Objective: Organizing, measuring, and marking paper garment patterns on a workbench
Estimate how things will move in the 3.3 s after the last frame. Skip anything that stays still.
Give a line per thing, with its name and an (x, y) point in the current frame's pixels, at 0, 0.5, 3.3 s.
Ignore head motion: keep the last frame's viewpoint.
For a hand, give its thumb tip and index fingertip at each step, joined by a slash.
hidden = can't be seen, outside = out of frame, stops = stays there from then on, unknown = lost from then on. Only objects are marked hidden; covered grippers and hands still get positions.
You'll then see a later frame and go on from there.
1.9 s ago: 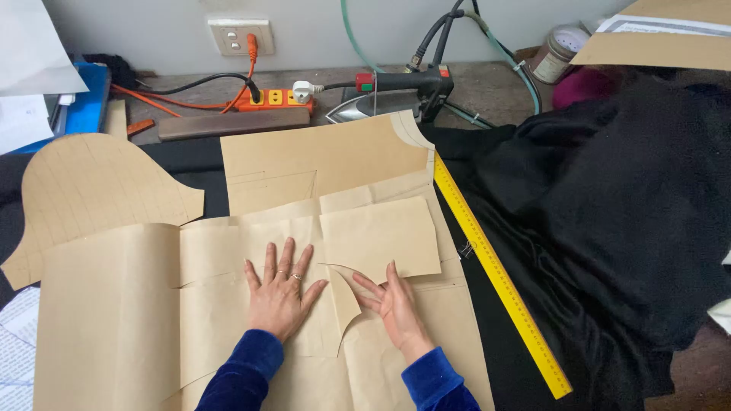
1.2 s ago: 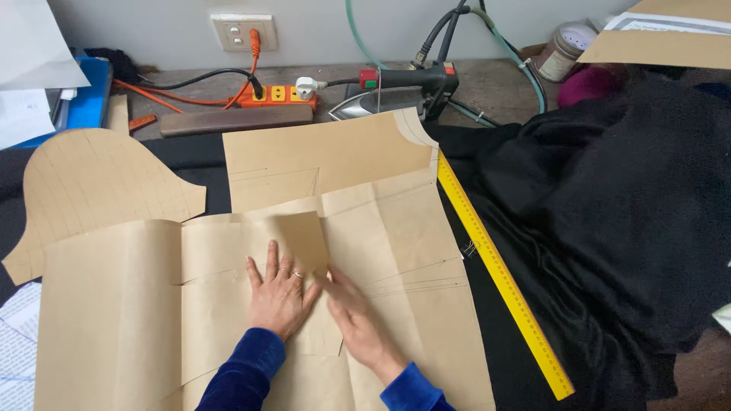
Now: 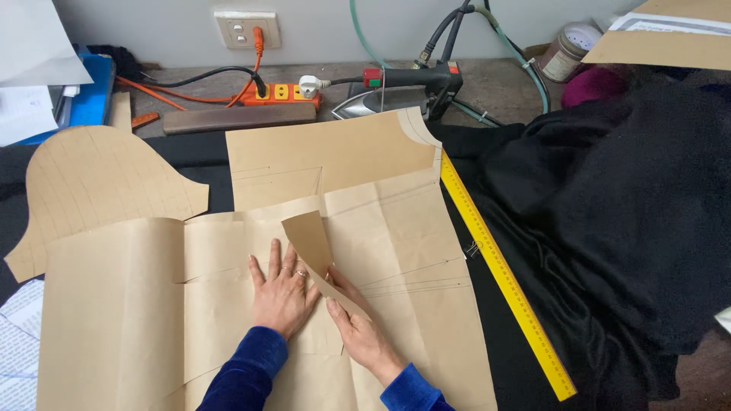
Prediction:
long creased brown paper dress pattern: (234, 299) (228, 299) (200, 338)
left hand: (320, 282)/(306, 260) (321, 288)/(312, 255) outside/(249, 406)
right hand: (331, 302)/(332, 270) (328, 297)/(333, 264) (323, 277)/(328, 258)

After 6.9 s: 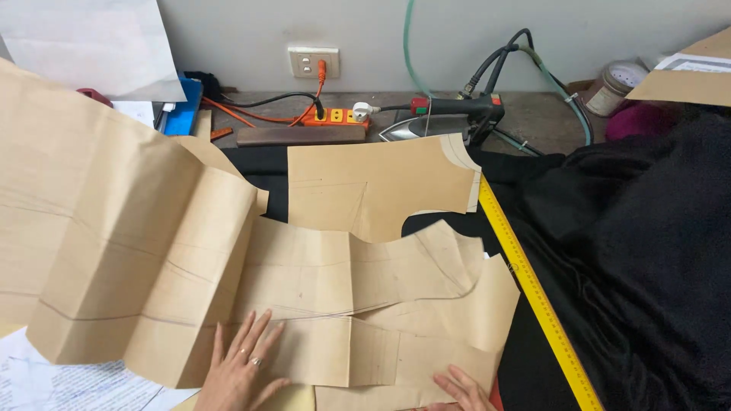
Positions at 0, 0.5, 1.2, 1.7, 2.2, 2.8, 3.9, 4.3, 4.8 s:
long creased brown paper dress pattern: (234, 280) (240, 284) (244, 286) (241, 297) (239, 312) stops
left hand: (291, 381)/(281, 325) (178, 366)/(109, 354) (194, 350)/(153, 328) (142, 374)/(149, 347) (159, 398)/(152, 376) (313, 362)/(294, 323) (366, 341)/(353, 299) (371, 345)/(358, 301) (357, 340)/(358, 302)

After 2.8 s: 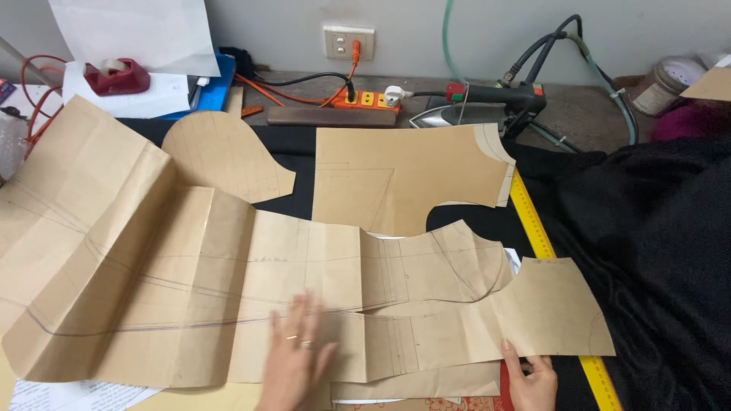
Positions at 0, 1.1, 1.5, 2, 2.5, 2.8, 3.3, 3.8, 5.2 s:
left hand: (334, 344)/(319, 304) (388, 329)/(377, 285) (391, 333)/(382, 288) (378, 326)/(383, 289) (379, 323)/(382, 288) (378, 329)/(373, 285) (382, 361)/(371, 278) (379, 367)/(370, 278) (379, 369)/(371, 278)
right hand: (507, 345)/(514, 341) (530, 356)/(535, 358) (506, 355)/(503, 406) (365, 349)/(371, 309) (383, 334)/(394, 294) (416, 332)/(434, 292) (429, 332)/(449, 292) (431, 330)/(456, 292) (423, 336)/(452, 292)

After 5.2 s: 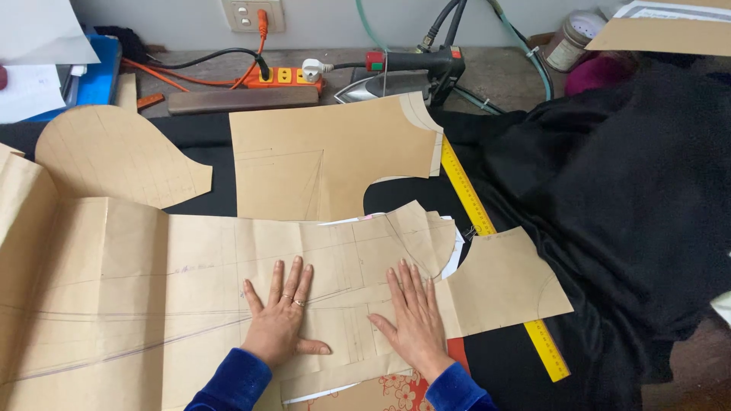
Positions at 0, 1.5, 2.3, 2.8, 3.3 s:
right hand: (369, 316)/(390, 269) (383, 306)/(396, 269) (383, 311)/(388, 272) (526, 295)/(527, 290) (534, 345)/(548, 320)

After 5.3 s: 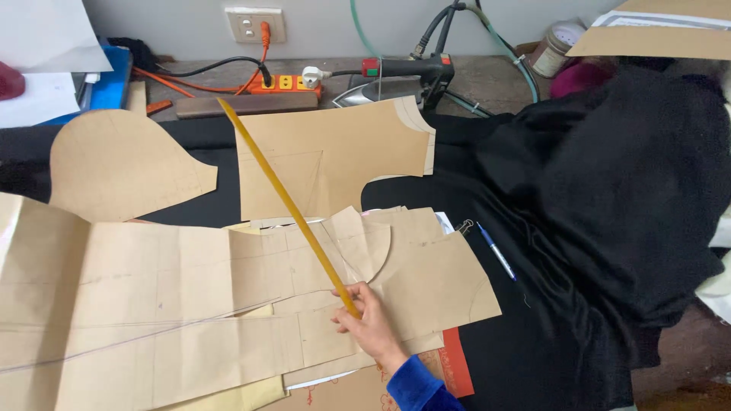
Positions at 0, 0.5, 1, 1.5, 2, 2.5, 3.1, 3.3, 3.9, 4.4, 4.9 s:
long creased brown paper dress pattern: (183, 314) (198, 316) (196, 317) (203, 315) (196, 318) stops
yellow ruler: (288, 205) (259, 214) (300, 234) (315, 339) (361, 337) (369, 336) (375, 332) stops
right hand: (336, 311)/(343, 298) (305, 326)/(315, 314) (339, 363)/(338, 325) (449, 336)/(446, 308) (499, 328)/(494, 315) (495, 328)/(497, 307) stops

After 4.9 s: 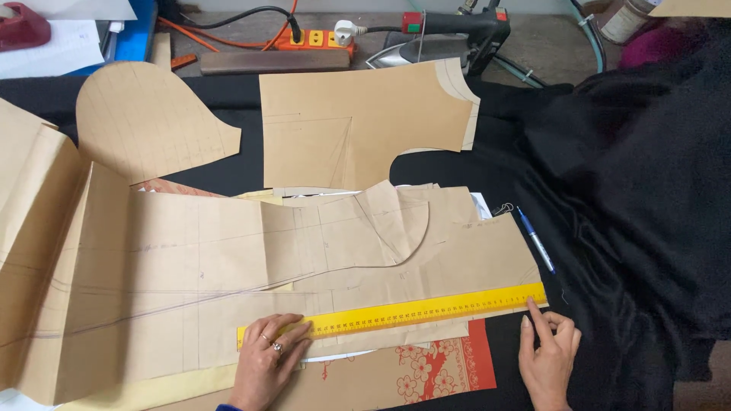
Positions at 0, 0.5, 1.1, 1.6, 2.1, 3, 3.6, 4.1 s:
left hand: (306, 338)/(309, 322) (307, 341)/(308, 325) (310, 343)/(310, 327) (310, 345)/(308, 328) (311, 345)/(309, 329) (311, 346)/(309, 329) (304, 330)/(301, 305) (292, 250)/(269, 215)

